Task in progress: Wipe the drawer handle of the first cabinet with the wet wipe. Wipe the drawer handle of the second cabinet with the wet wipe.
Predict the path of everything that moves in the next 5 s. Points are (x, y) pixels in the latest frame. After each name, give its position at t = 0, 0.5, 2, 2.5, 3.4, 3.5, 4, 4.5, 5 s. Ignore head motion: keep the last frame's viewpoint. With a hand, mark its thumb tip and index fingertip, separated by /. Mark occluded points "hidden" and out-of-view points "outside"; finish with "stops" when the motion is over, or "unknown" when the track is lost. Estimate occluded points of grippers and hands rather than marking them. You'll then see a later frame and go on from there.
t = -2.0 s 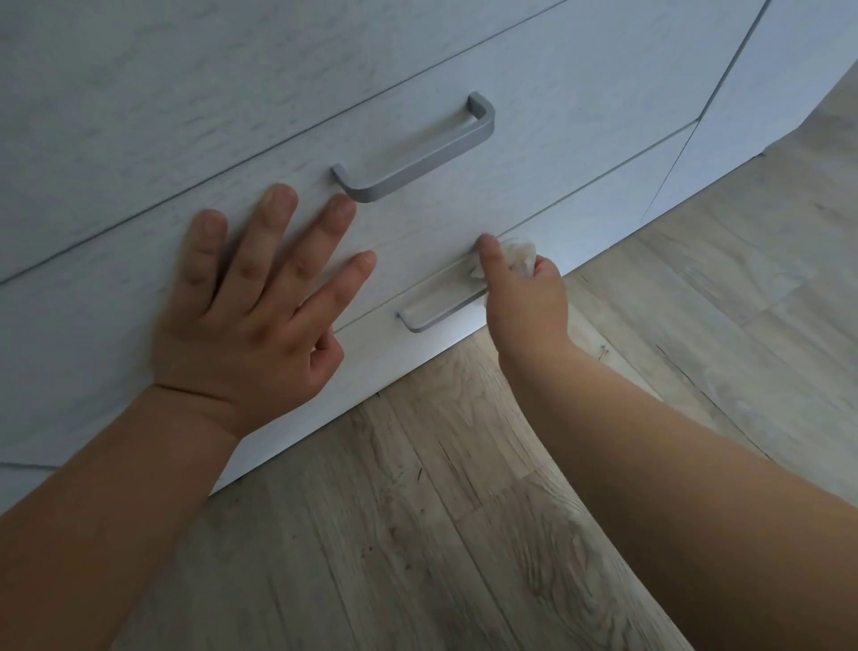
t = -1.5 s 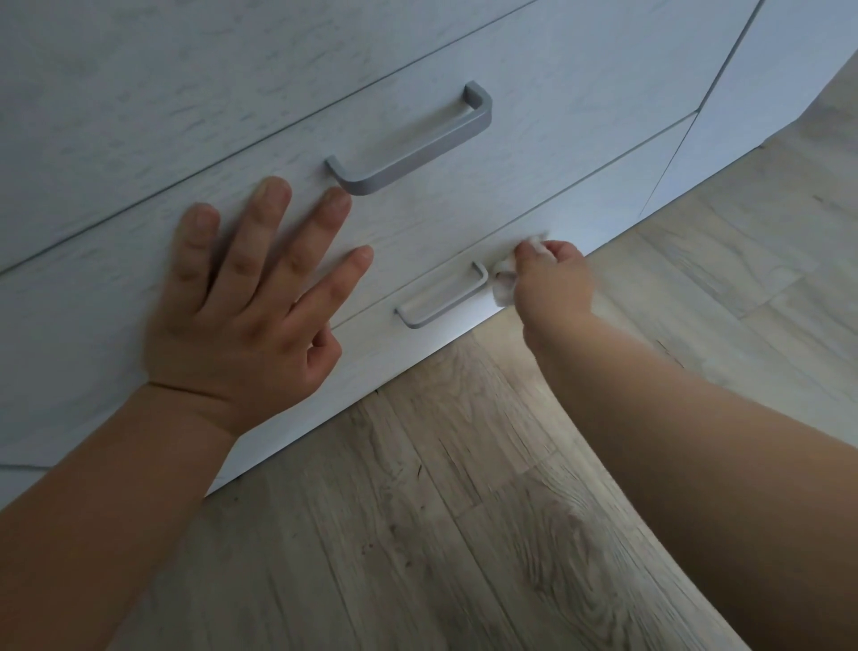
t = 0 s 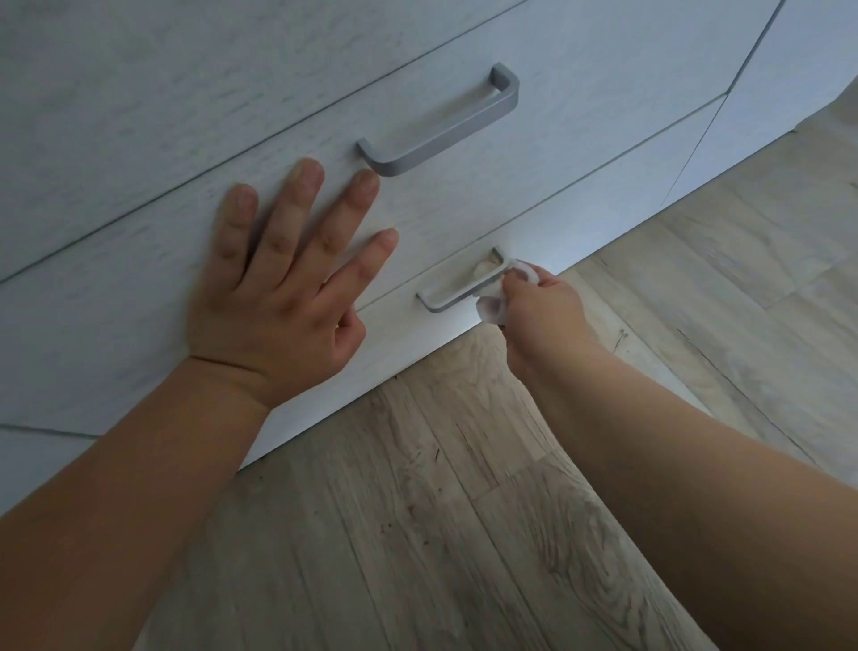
crumpled white wet wipe: (495, 293) (441, 341) (427, 339) (480, 315) (461, 358) (455, 363) (367, 343) hidden hidden
left hand: (334, 277)/(376, 209) (335, 281)/(379, 208) (290, 314)/(341, 234) (296, 315)/(345, 236) (296, 324)/(346, 240) (296, 328)/(341, 243) (234, 426)/(250, 369) unknown
right hand: (512, 275)/(503, 268) (437, 331)/(433, 321) (424, 318)/(427, 317) (484, 293)/(485, 294) (470, 339)/(463, 346) (468, 345)/(458, 354) (379, 316)/(378, 352) unknown

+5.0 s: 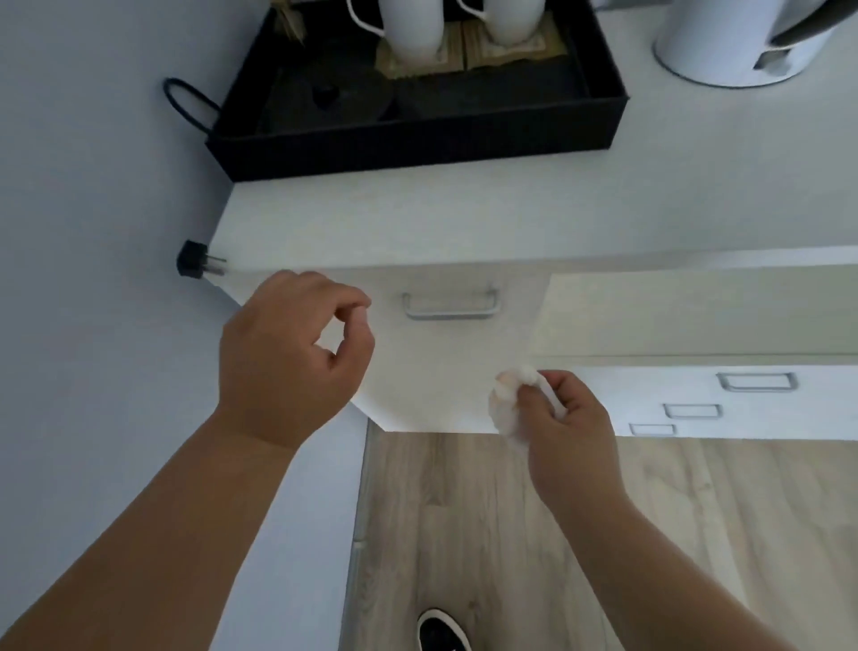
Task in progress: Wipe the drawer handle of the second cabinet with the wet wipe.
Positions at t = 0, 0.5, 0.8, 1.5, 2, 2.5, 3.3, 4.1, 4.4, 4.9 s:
crumpled white wet wipe: (511, 400) (516, 373) (542, 423) (511, 312) (518, 302) (509, 312) (517, 321) (510, 335) (513, 321) (505, 325)
left hand: (347, 304)/(356, 304) (418, 244)/(433, 187) (438, 257)/(463, 204) (437, 262)/(463, 199) (437, 263)/(462, 194) stops
right hand: (525, 380)/(517, 389) (541, 357)/(525, 365) (561, 409)/(541, 410) (506, 294)/(500, 319) (507, 288)/(499, 301) (498, 297)/(492, 304) (508, 295)/(495, 312) (498, 315)/(493, 310) (502, 300)/(500, 299) (495, 301)/(488, 308)

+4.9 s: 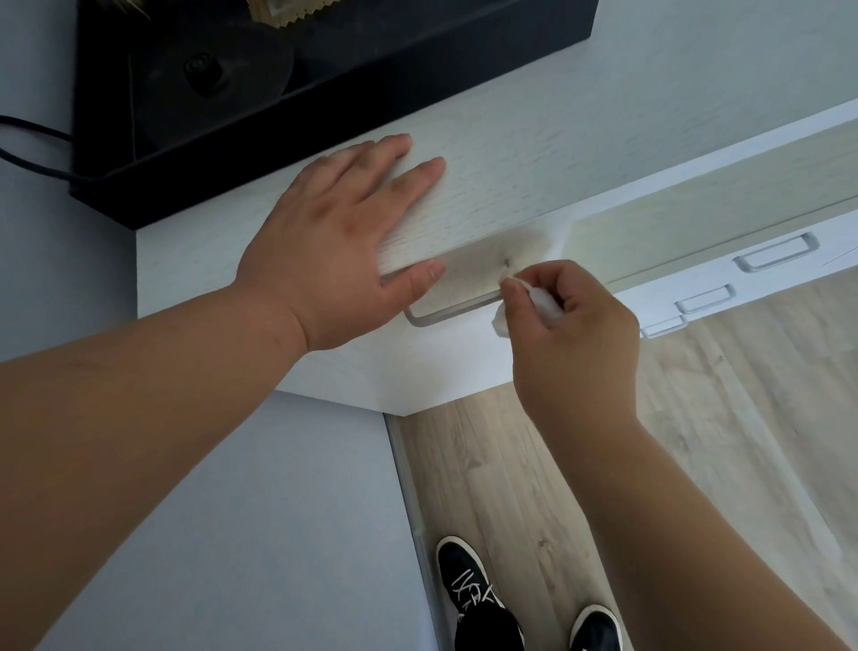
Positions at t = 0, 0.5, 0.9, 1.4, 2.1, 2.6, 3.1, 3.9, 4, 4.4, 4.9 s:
crumpled white wet wipe: (538, 303) (516, 310) (507, 323) (450, 351) (445, 344) (487, 329) (474, 332) (457, 330) (446, 332) (426, 341) (411, 321)
left hand: (434, 254)/(426, 155) (433, 255)/(427, 153) (433, 256)/(427, 154) (433, 258)/(426, 155) (432, 260)/(428, 155) (406, 272)/(417, 180) (374, 277)/(389, 193) (374, 279)/(389, 188) (373, 276)/(386, 186) (374, 277)/(387, 188) (368, 272)/(384, 184)
right hand: (516, 278)/(511, 290) (530, 262)/(519, 274) (531, 277)/(522, 282) (470, 324)/(465, 329) (459, 317)/(456, 329) (509, 295)/(504, 313) (493, 300)/(491, 317) (436, 310)/(436, 315) (424, 318)/(417, 321) (411, 332)/(406, 305) (412, 303)/(400, 301)

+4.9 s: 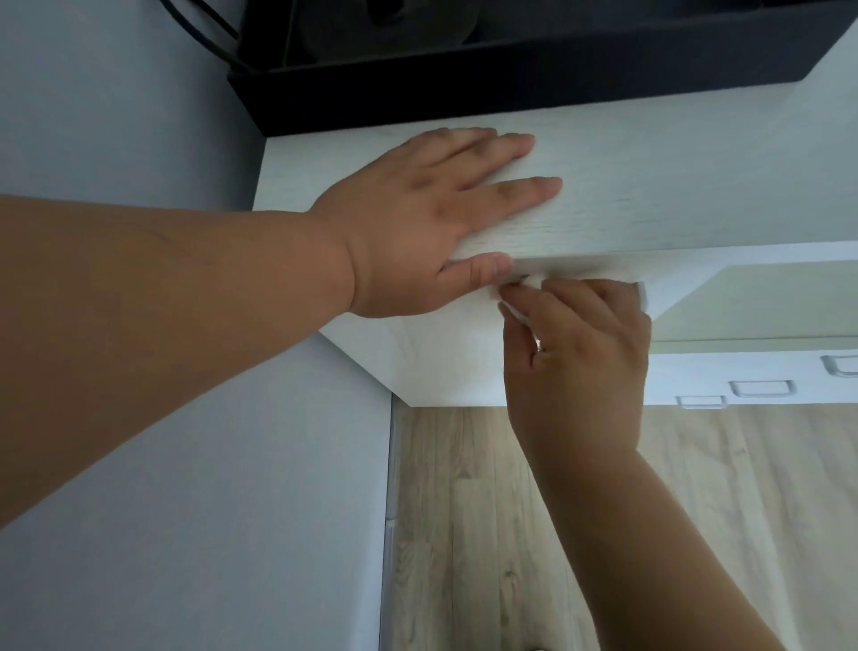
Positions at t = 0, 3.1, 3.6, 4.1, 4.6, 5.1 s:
crumpled white wet wipe: (520, 315) hidden (473, 340) (470, 338) (488, 355) (478, 330)

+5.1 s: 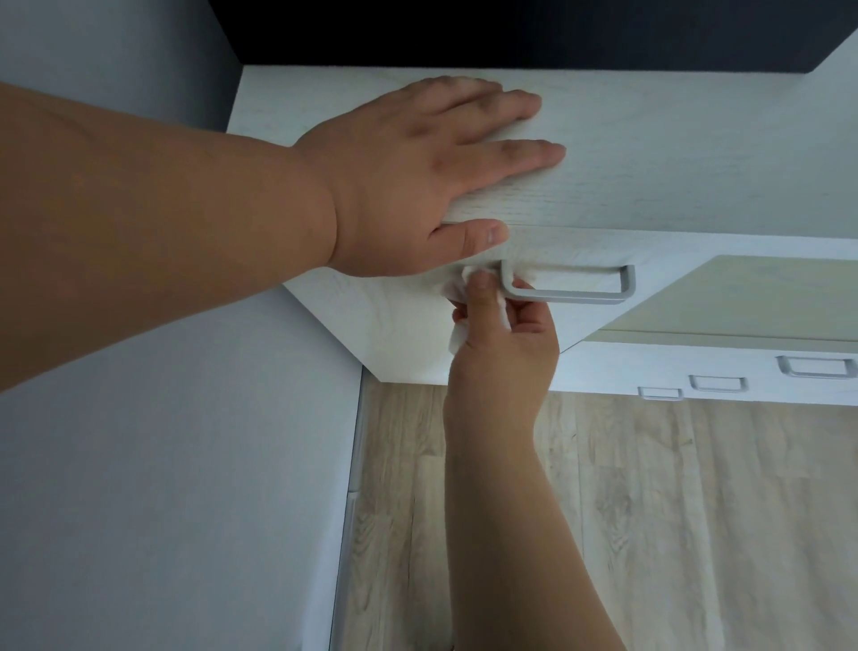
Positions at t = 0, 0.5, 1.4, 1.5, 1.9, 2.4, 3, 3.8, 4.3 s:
crumpled white wet wipe: (463, 303) (462, 305) (520, 283) (510, 276) (533, 281) (537, 281) (535, 283) (594, 281) (544, 294)
right hand: (482, 279)/(479, 280) (483, 276)/(470, 274) (543, 281)/(537, 270) (527, 277)/(518, 276) (527, 256)/(517, 261) (527, 266)/(519, 274) (535, 270)/(530, 280) (608, 285)/(591, 284) (563, 305)/(542, 293)

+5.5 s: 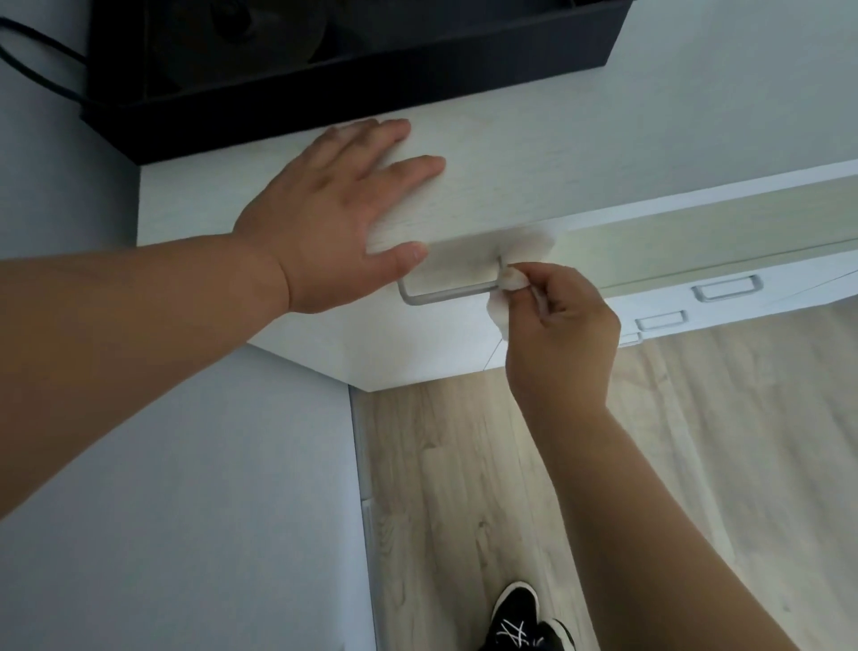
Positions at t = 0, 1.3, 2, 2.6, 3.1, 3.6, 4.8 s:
crumpled white wet wipe: (507, 293) (480, 301) (487, 293) (493, 293) (489, 294) (483, 301) (436, 322)
right hand: (520, 281)/(502, 279) (502, 282)/(487, 268) (498, 279)/(490, 268) (504, 271)/(492, 269) (502, 266)/(485, 258) (503, 280)/(488, 287) (448, 300)/(435, 298)

